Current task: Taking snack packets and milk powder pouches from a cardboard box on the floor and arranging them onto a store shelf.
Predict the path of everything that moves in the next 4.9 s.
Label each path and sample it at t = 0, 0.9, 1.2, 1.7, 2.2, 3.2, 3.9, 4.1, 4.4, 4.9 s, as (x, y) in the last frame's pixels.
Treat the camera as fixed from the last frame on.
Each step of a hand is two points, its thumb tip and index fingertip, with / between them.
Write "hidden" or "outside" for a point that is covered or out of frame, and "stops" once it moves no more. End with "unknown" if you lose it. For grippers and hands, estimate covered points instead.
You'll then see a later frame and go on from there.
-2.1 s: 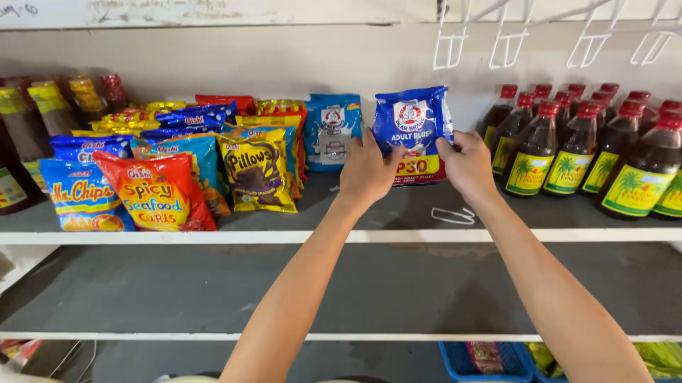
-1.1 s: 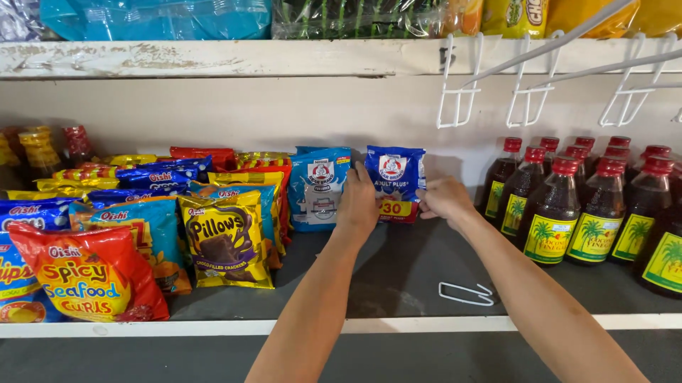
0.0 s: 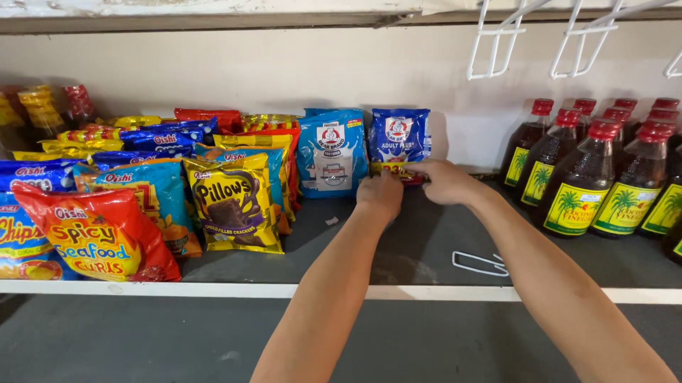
left hand: (392, 196)/(390, 183) (283, 336)/(286, 302) outside outside outside outside outside outside outside outside
right hand: (432, 187)/(405, 166) (412, 315)/(395, 299) outside outside outside outside outside outside outside outside

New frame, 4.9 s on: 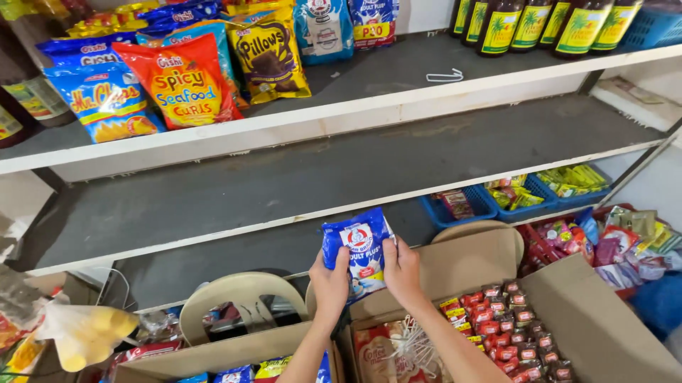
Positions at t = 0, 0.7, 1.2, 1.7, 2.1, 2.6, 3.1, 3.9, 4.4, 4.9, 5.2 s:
dark blue Bear Brand Adult Plus milk pouch: (359, 253) (426, 97) outside (385, 11) (378, 14) (377, 18) (390, 15) stops
left hand: (344, 247)/(346, 248) (379, 86)/(376, 91) (377, 30)/outside (371, 40)/(363, 4) (363, 48)/(368, 24) (368, 64)/(367, 28) (388, 49)/(375, 11) (343, 283)/(340, 274) outside outside outside
right hand: (386, 241)/(380, 239) (437, 133)/(437, 99) (426, 17)/outside (408, 33)/(411, 21) (409, 45)/(396, 35) (415, 51)/(396, 34) (427, 40)/(413, 18) (367, 260)/(359, 254) (304, 374)/(299, 370) outside outside

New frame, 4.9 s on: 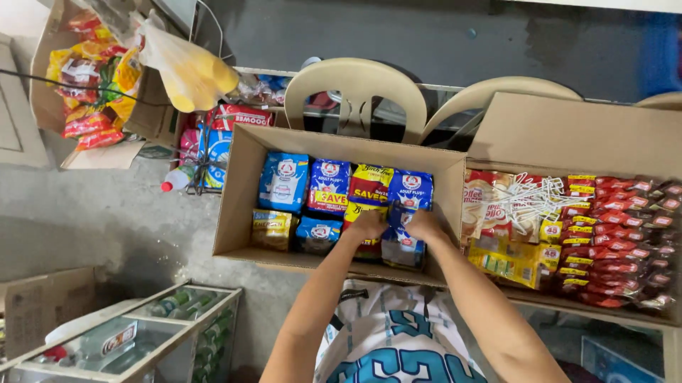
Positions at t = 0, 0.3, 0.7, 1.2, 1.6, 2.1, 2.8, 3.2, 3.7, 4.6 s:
dark blue Bear Brand milk pouch with pale bottom: (403, 237) (397, 235) (398, 231) (400, 206) (410, 185) (491, 190) outside outside outside hidden
left hand: (387, 221)/(382, 221) (396, 243)/(382, 227) (400, 239)/(392, 221) (395, 204)/(382, 182) (389, 167)/(386, 157) (454, 156)/(452, 148) outside outside outside unknown
right hand: (406, 223)/(414, 216) (395, 230)/(416, 218) (395, 224)/(406, 208) (411, 186)/(411, 187) (412, 173)/(421, 160) (516, 175)/(502, 176) outside outside outside unknown

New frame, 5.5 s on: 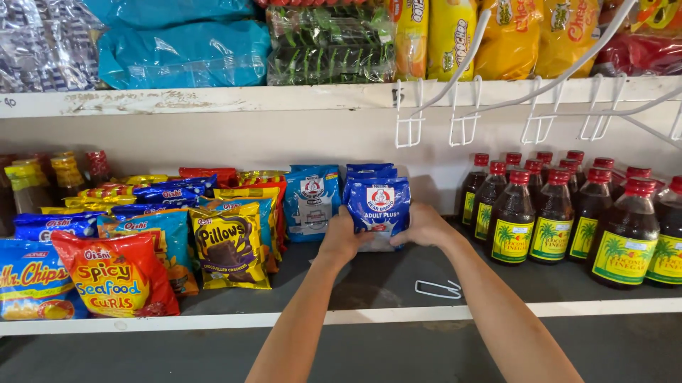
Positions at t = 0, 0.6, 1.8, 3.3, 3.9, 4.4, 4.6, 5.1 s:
dark blue Bear Brand milk pouch with pale bottom: (378, 213) (379, 213) (355, 198) stops
left hand: (372, 237)/(349, 216) (366, 238)/(349, 178) (353, 267)/(331, 194) outside outside outside outside outside
right hand: (394, 244)/(394, 214) (389, 241)/(402, 199) (388, 268)/(403, 185) outside outside outside outside outside

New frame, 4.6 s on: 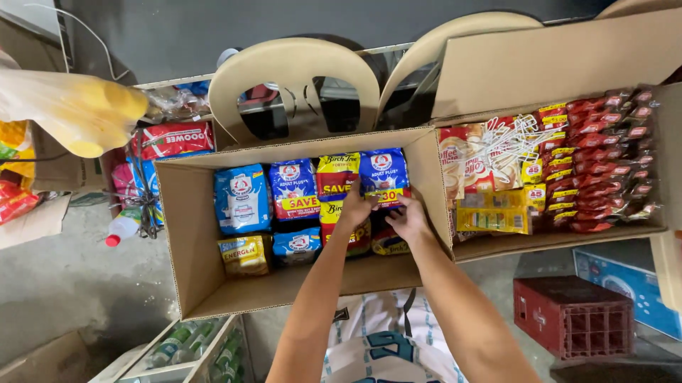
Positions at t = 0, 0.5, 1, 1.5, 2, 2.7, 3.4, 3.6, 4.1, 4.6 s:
dark blue Bear Brand milk pouch with P30 label: (385, 178) (383, 182) (372, 186) (398, 179) (524, 152) outside hidden hidden hidden hidden
left hand: (377, 197)/(360, 178) (371, 183)/(368, 179) (348, 162)/(360, 172) (363, 143)/(372, 141) (479, 111)/(476, 101) outside unknown
right hand: (398, 195)/(402, 192) (404, 192)/(395, 192) (398, 195)/(401, 191) (408, 185)/(416, 160) (566, 107)/(540, 105) outside unknown

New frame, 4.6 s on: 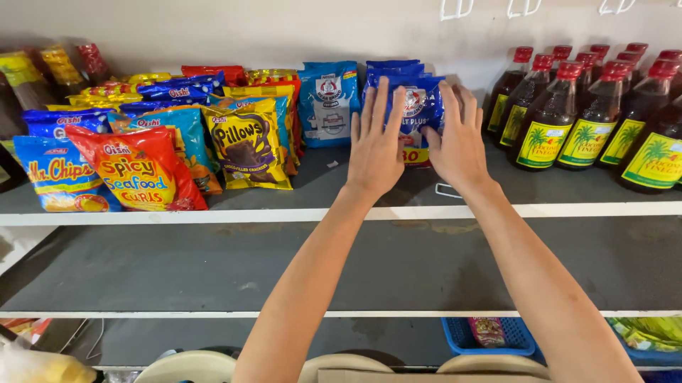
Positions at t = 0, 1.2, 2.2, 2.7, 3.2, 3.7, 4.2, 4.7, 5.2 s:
dark blue Bear Brand milk pouch with P30 label: (411, 120) (399, 143) (399, 143) (399, 143) (399, 143) hidden hidden hidden hidden
white wire hook: (448, 191) hidden (465, 191) (564, 188) hidden hidden hidden hidden hidden
left hand: (393, 140)/(395, 88) (346, 209)/(326, 163) outside/(180, 353) outside outside outside outside outside outside
right hand: (426, 133)/(443, 84) (406, 175)/(417, 122) (478, 188)/(489, 187) (554, 161)/(555, 158) unknown

